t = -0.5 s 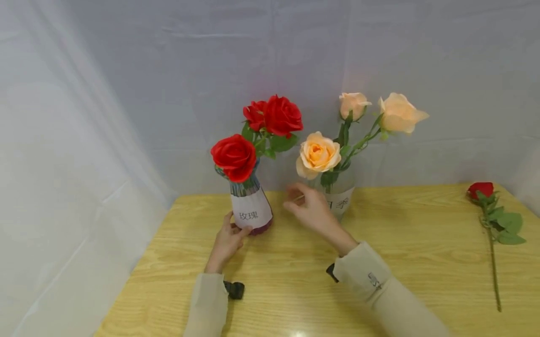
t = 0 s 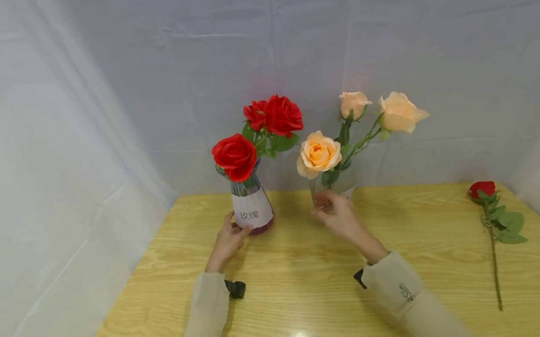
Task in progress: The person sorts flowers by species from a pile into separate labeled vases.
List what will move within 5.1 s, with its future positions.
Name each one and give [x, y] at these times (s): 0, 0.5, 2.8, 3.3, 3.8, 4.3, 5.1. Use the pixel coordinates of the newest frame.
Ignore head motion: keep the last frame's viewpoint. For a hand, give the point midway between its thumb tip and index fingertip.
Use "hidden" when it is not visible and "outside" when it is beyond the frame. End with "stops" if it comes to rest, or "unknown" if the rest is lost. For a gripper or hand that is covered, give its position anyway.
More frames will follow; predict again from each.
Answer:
red rosebud with leafy stem: [491, 223] [491, 223] [491, 223] [488, 207] [486, 193] [484, 182] [481, 173]
right hand: [306, 204] [336, 207] unknown

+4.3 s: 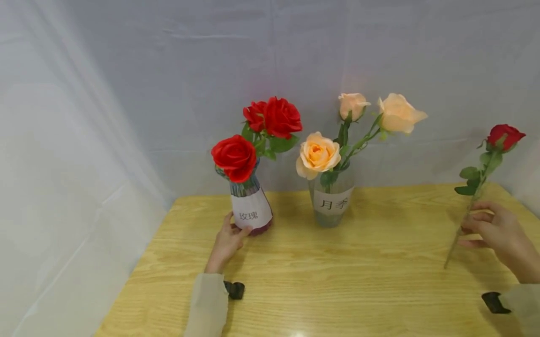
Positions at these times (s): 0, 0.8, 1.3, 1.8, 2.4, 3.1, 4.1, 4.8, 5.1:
red rosebud with leafy stem: [481, 183] [478, 173] [475, 168] [471, 160] [457, 155] [443, 164] [426, 176] [380, 170] [359, 164]
right hand: [452, 213] [436, 202] [430, 195] [416, 190] [393, 182] [373, 184] [332, 182] [292, 167] [281, 161]

